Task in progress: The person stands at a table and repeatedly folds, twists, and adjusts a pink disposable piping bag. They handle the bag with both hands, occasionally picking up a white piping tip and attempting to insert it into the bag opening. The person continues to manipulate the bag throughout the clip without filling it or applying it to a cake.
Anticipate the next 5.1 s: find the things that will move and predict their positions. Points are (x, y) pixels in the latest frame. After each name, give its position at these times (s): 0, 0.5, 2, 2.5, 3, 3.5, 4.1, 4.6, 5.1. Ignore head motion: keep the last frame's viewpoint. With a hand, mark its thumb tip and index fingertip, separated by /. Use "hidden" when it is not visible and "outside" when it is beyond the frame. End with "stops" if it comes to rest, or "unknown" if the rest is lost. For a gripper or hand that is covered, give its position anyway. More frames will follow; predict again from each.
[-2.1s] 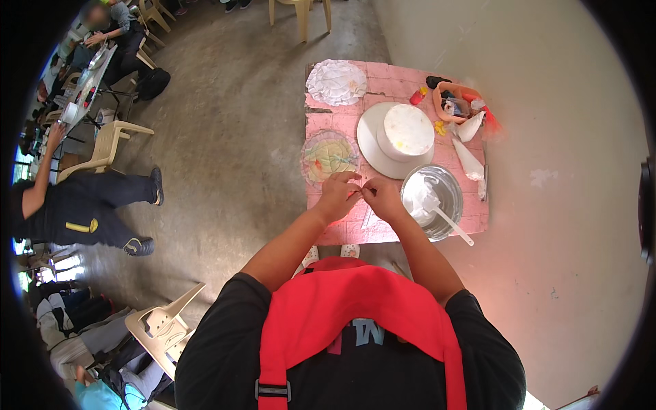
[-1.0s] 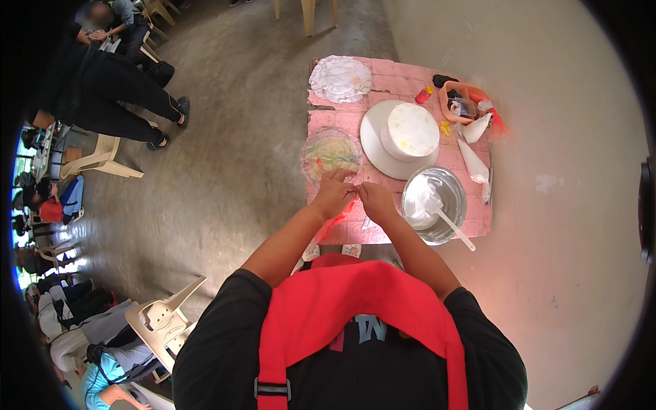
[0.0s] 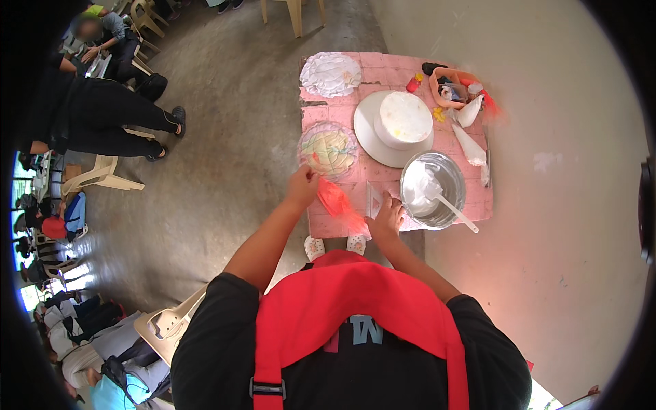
clear piping bag smeared with red icing: (336, 203) (337, 205) (363, 196) (365, 194) (364, 197) (365, 195) (350, 201) stops
clear plastic scraper: (374, 200) (346, 193) (321, 223) (330, 214) (334, 218) (334, 220) (387, 227) (382, 222) (378, 219)
left hand: (317, 174)/(315, 175) (309, 206)/(311, 205) (326, 223)/(327, 226) (326, 224)/(326, 227) (324, 221)/(324, 226) (326, 224)/(327, 226) (304, 216)/(301, 214) (315, 217)/(319, 196) (318, 215)/(321, 198)
right hand: (369, 219)/(385, 195) (369, 193)/(373, 184) (338, 224)/(343, 223) (342, 222)/(344, 221) (339, 224)/(343, 223) (339, 226)/(343, 225) (385, 229)/(391, 224) (375, 229)/(390, 211) (376, 216)/(380, 216)

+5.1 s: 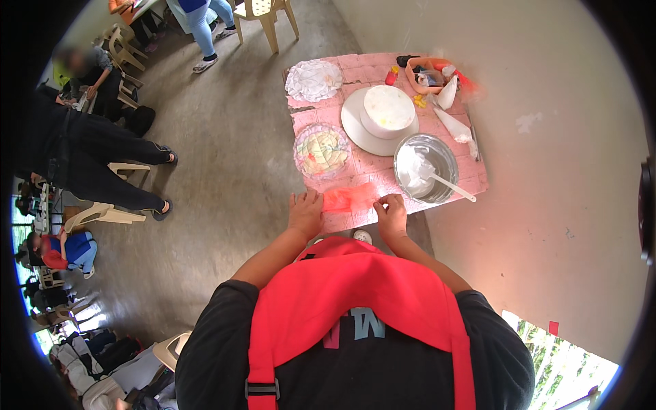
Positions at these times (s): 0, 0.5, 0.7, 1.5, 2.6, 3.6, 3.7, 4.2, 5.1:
clear piping bag smeared with red icing: (348, 199) (357, 192) (359, 187) (372, 181) (381, 157) (392, 162) (392, 164) (373, 166) (364, 177)
left hand: (320, 214)/(321, 197) (329, 217)/(325, 189) (347, 215)/(341, 181) (355, 216)/(358, 196) (345, 170)/(363, 164) (362, 164)/(376, 173) (362, 160)/(379, 171) (352, 149)/(376, 147) (347, 160)/(357, 159)
right hand: (375, 204)/(379, 204) (382, 193)/(385, 193) (374, 188)/(379, 187) (383, 166)/(387, 160) (401, 153)/(404, 148) (415, 156)/(416, 149) (414, 157)/(415, 151) (408, 179)/(402, 175) (408, 183)/(408, 179)

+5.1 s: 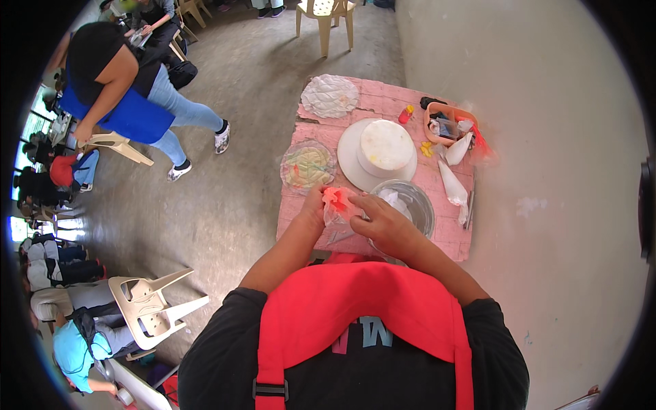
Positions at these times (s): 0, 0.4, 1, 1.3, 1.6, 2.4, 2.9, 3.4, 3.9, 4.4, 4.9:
clear piping bag smeared with red icing: (338, 204) (328, 210) (312, 221) (306, 230) (317, 218) (334, 198) (330, 216) (331, 228) (333, 228) stops
piping bag filled with red icing: (480, 141) (480, 141) (480, 141) (463, 127) (464, 119) (394, 177) (345, 216) (340, 219) (339, 220) (337, 217) (334, 216)
left hand: (328, 182)/(337, 185) (316, 186)/(327, 186) (310, 197)/(315, 198) (301, 204)/(313, 205) (305, 192)/(316, 197) (323, 176)/(333, 179) (315, 188)/(329, 190) (322, 200)/(336, 205) (324, 203)/(339, 208) (329, 206)/(344, 210) (330, 207)/(343, 209)
right hand: (362, 226)/(362, 222) (381, 215)/(377, 200) (476, 118)/(480, 122) (462, 122)/(468, 125) (474, 120)/(476, 120) (400, 195)/(408, 174) (352, 228)/(360, 213) (344, 236)/(332, 219) (340, 239)/(332, 217) (346, 235)/(334, 214) (345, 233)/(332, 213)

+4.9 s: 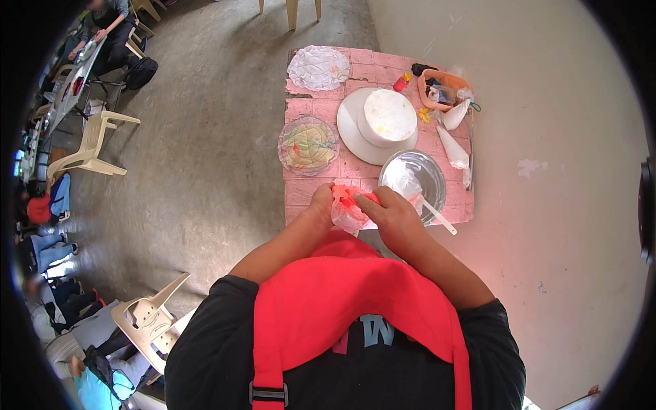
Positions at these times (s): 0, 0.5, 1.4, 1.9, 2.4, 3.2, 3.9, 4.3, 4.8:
clear piping bag smeared with red icing: (346, 207) (346, 207) (347, 206) (347, 198) (335, 197) (328, 209) (346, 186) (344, 188) (335, 192)
piping bag filled with red icing: (370, 199) (369, 201) (372, 201) (398, 195) (490, 123) (465, 93) (471, 95) stops
left hand: (336, 185)/(350, 186) (336, 185)/(349, 187) (337, 186)/(349, 187) (331, 179)/(346, 177) (329, 176)/(335, 180) (314, 192)/(327, 190) (334, 168)/(340, 172) (331, 170)/(346, 165) (311, 185)/(322, 183)
right hand: (375, 214)/(360, 195) (372, 218)/(361, 199) (376, 216)/(373, 207) (411, 200)/(405, 192) (499, 117)/(492, 110) (462, 84)/(457, 81) (432, 139)/(427, 105) (344, 211)/(354, 153) (353, 194)/(357, 176)

